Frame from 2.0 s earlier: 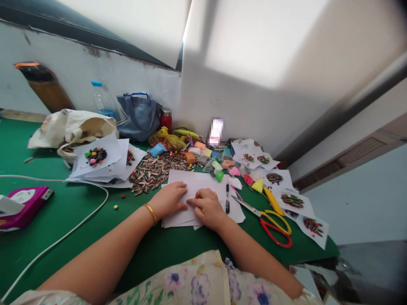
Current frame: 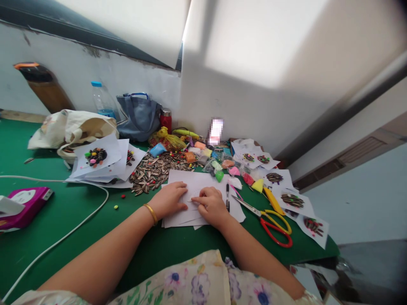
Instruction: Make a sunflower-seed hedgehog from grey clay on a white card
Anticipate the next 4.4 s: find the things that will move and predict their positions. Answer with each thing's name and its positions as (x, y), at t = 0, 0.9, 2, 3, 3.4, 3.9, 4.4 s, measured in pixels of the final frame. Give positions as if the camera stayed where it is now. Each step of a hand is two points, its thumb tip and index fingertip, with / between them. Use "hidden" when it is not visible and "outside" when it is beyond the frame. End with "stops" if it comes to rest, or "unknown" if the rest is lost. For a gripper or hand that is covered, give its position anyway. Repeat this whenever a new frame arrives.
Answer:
small bag of dark grey clay: (209, 168) (209, 168) (209, 166) (197, 192) (198, 194) (201, 195) (201, 194)
left hand: (187, 208)/(188, 193) (187, 208)/(188, 194) (189, 197)/(188, 191) (193, 194)/(193, 192) (191, 191)/(190, 194) stops
right hand: (200, 204)/(191, 200) (200, 204)/(191, 198) (210, 170)/(212, 167) (198, 194)/(194, 191) (195, 198)/(192, 188) (197, 195)/(195, 195) (198, 194)/(196, 195)

